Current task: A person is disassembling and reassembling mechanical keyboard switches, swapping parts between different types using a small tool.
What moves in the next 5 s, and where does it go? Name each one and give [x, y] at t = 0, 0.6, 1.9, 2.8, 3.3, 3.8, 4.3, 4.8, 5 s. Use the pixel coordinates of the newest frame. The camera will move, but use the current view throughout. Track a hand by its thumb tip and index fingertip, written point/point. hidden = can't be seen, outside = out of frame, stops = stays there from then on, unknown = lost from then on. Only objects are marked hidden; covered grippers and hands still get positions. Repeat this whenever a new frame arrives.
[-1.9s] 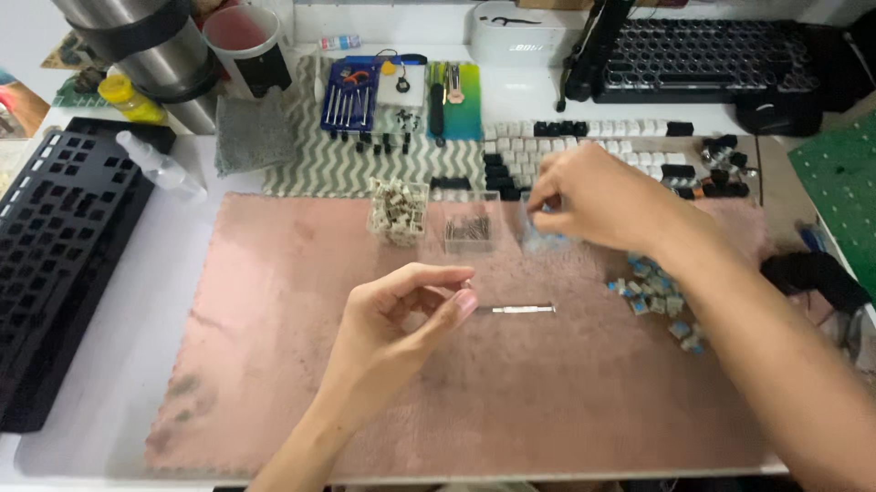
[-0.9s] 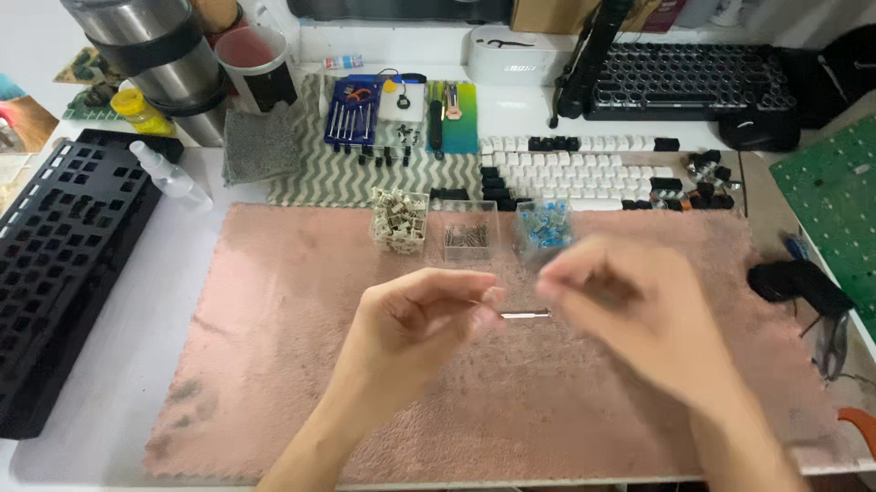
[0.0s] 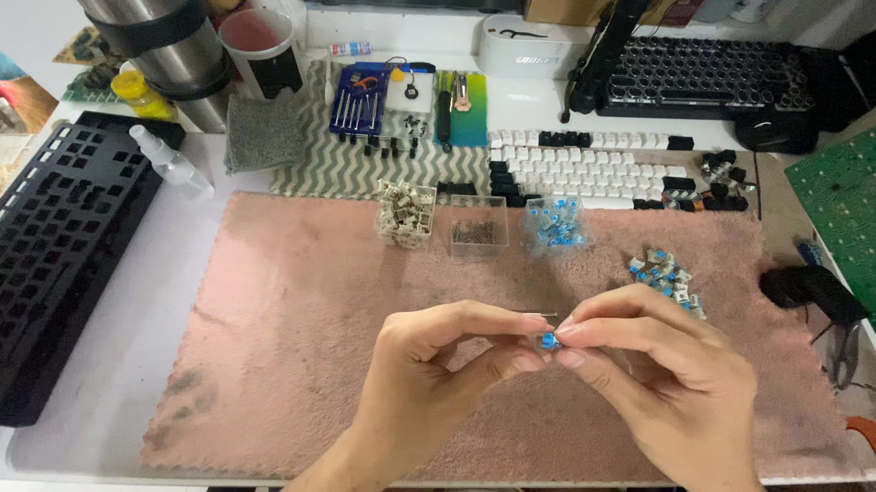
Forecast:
clear switch top housing: [542, 340] [540, 344] [538, 337] [546, 346] [548, 346] [540, 346] [539, 349] [534, 366] [528, 373]
blue switch stem: [549, 342] [547, 346] [562, 345] [552, 348] [557, 348] [549, 346] [547, 349] [530, 365] [524, 372]
left hand: [537, 359]/[541, 332] [537, 364]/[548, 331] [523, 347]/[548, 321] [536, 364]/[549, 335] [537, 363]/[548, 337] [544, 371]/[541, 335] [548, 373]/[539, 338] [513, 369]/[530, 346] [516, 373]/[520, 358]
right hand: [562, 350]/[562, 341] [568, 352]/[566, 342] [577, 351]/[578, 343] [570, 354]/[566, 345] [577, 350]/[573, 342] [576, 345]/[563, 346] [571, 350]/[559, 350] [536, 369]/[530, 375] [537, 358]/[527, 380]

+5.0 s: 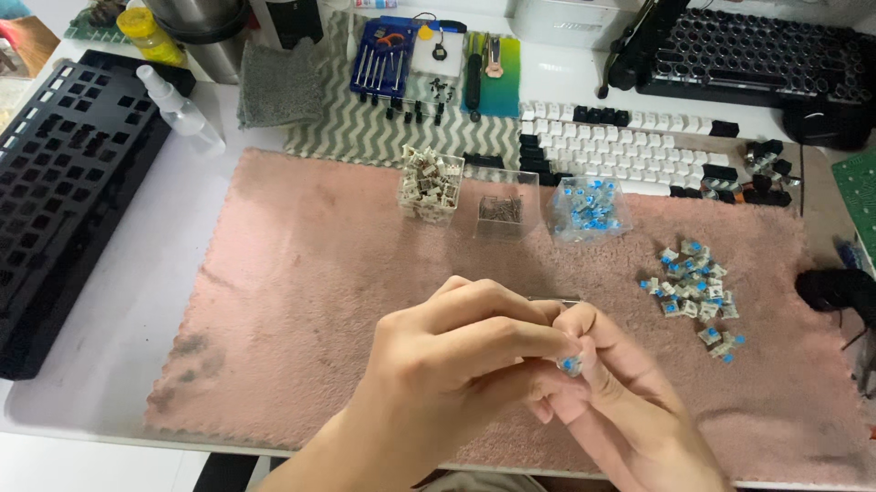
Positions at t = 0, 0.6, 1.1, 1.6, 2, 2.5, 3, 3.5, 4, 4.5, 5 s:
clear switch top housing: [572, 365] [576, 340] [583, 332] [581, 327] [579, 327] [547, 310] [499, 255] [488, 243] [492, 253] [448, 215] [444, 211]
blue switch stem: [568, 364] [576, 340] [586, 332] [586, 328] [580, 327] [547, 308] [497, 255] [486, 243] [491, 252] [447, 215] [443, 211]
left hand: [564, 366]/[569, 349] [584, 371]/[581, 331] [576, 350]/[588, 317] [567, 347]/[581, 316] [572, 350]/[585, 319] [552, 333]/[564, 297] [500, 270]/[508, 249] [492, 261]/[490, 238] [493, 265]/[500, 246] [444, 225]/[458, 205] [440, 219]/[451, 201]
right hand: [579, 349]/[565, 372] [609, 343]/[599, 347] [611, 343]/[618, 336] [615, 341]/[613, 338] [601, 339]/[604, 330] [587, 327]/[564, 309] [547, 201]/[530, 187] [492, 178]/[485, 179] [448, 195]/[457, 186] [453, 190]/[457, 195] [489, 144]/[492, 145]

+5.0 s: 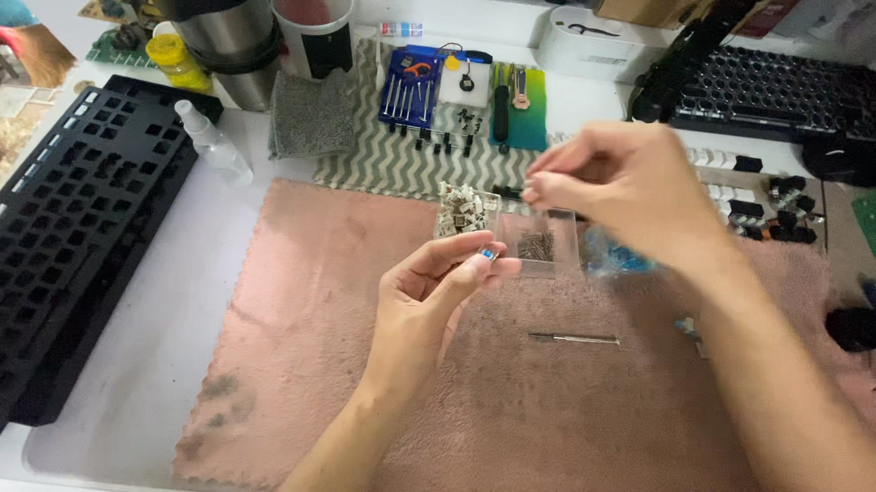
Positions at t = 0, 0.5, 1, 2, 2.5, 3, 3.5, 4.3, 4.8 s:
clear switch top housing: [489, 254] [487, 253] [487, 254] [489, 253] [497, 261] [569, 323] [562, 317] [561, 311] [565, 317]
blue switch stem: [487, 254] [485, 253] [486, 254] [487, 253] [495, 261] [568, 323] [561, 317] [559, 311] [563, 317]
left hand: [486, 264]/[495, 244] [480, 260]/[490, 240] [483, 262]/[490, 241] [480, 264]/[490, 242] [496, 274]/[500, 247] [566, 346]/[570, 310] [571, 345]/[562, 303] [559, 329]/[567, 300] [567, 337]/[575, 307]
right hand: [534, 187]/[536, 188] [538, 227]/[518, 227] [550, 227]/[529, 233] [558, 235]/[579, 242] [549, 227]/[546, 238] [597, 316]/[574, 304] [581, 322]/[567, 303] [587, 322]/[561, 307] [592, 332]/[573, 309]

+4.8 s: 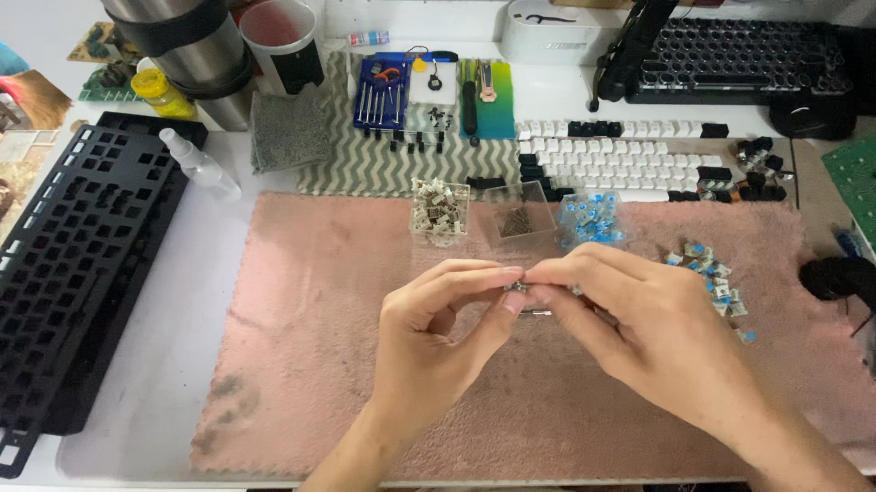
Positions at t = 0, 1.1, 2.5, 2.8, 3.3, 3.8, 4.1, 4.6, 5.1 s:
clear switch top housing: [517, 287] [510, 293] [536, 308] [526, 306] [518, 304] [524, 308] stops
blue switch stem: [516, 287] hidden [535, 308] [524, 306] [516, 304] [520, 308] stops
cream switch bottom housing: hidden [586, 291] [607, 298] [597, 305] [567, 320] [569, 324] [569, 326] [579, 326] [589, 325]
small metal spring: hidden [523, 285] hidden [538, 314] [532, 309] [537, 313] stops
left hand: [522, 305]/[524, 277] [500, 308]/[507, 290] [530, 320]/[535, 299] [528, 324]/[532, 291] [518, 325]/[515, 298] [523, 332]/[520, 304] [528, 338]/[523, 304] [525, 334]/[524, 303] [523, 329]/[525, 305]
right hand: [545, 299]/[527, 280] [551, 300]/[543, 288] [611, 318]/[603, 278] [600, 323]/[589, 303] [575, 341]/[571, 311] [575, 348]/[590, 300] [570, 349]/[590, 304] [579, 349]/[596, 313] [611, 337]/[604, 318]

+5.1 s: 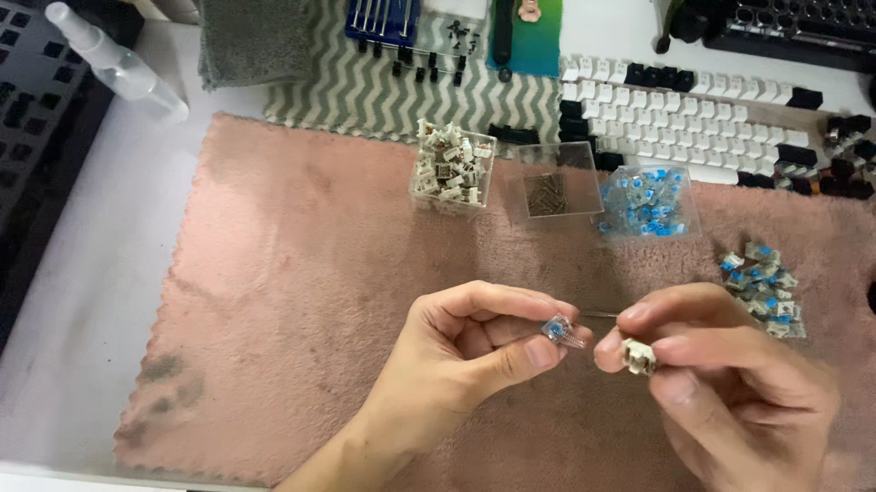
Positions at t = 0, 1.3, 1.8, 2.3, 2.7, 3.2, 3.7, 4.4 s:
clear switch top housing: [557, 329] [555, 337] [562, 353] [579, 355] [592, 374] [588, 402] [589, 408] [612, 388]
blue switch stem: [554, 329] [550, 336] [556, 351] [572, 355] [583, 374] [579, 402] [582, 407] [616, 381]
cream switch bottom housing: [638, 357] [592, 347] [587, 352] [591, 356] [591, 369] [599, 403] [600, 411] [606, 399]
left hand: [550, 354]/[557, 320] [556, 374]/[547, 330] [566, 383]/[550, 305] [581, 366]/[565, 299] [591, 382]/[577, 301] [593, 415]/[594, 330] [598, 423]/[615, 346] [612, 423]/[608, 371]
right hand: [667, 378]/[662, 352] [584, 366]/[615, 342] [594, 370]/[605, 354] [605, 370]/[600, 348] [608, 386]/[610, 359] [610, 408]/[612, 380] [605, 410]/[605, 386] [628, 390]/[607, 349]

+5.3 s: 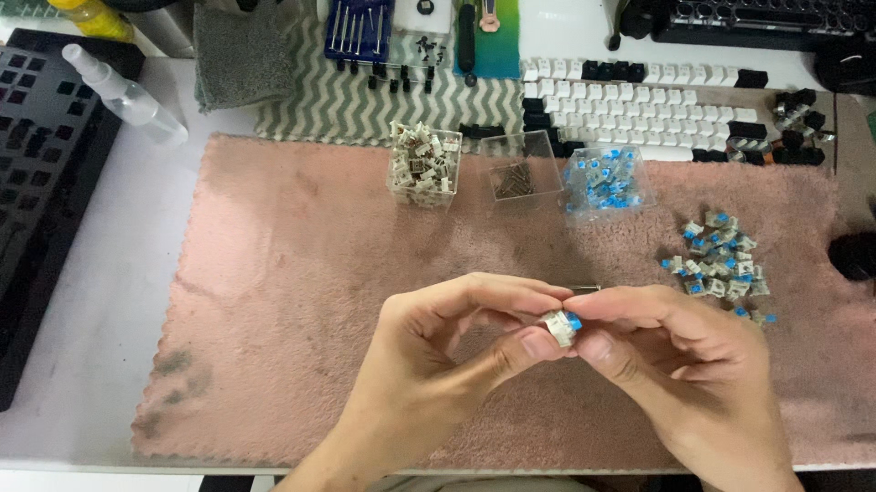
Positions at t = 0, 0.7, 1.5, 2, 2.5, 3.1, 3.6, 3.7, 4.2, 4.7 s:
clear switch top housing: [567, 324] [563, 322] [569, 321] hidden hidden [585, 346] [585, 361] [587, 364] [567, 321] [565, 315]
blue switch stem: [574, 321] [569, 319] [574, 325] hidden hidden [591, 351] [589, 369] [591, 372] [573, 323] [571, 315]
cream switch bottom housing: [557, 328] [554, 323] [559, 318] [558, 326] [574, 323] [576, 343] [576, 353] [579, 356] [557, 320] [556, 315]
left hand: [553, 344]/[556, 318] [557, 335]/[556, 317] [562, 344]/[572, 320] [555, 338]/[571, 320] [564, 341]/[575, 321] [574, 364]/[576, 329] [571, 381]/[579, 351] [575, 384]/[583, 357] [547, 336]/[568, 312] [540, 330]/[562, 305]
right hand: [587, 347]/[575, 317] [572, 343]/[567, 317] [573, 341]/[579, 317] [573, 344]/[564, 314] [588, 341]/[575, 314] [592, 372]/[589, 341] [608, 373]/[610, 355] [613, 378]/[609, 358] [598, 342]/[617, 315] [597, 338]/[598, 313]

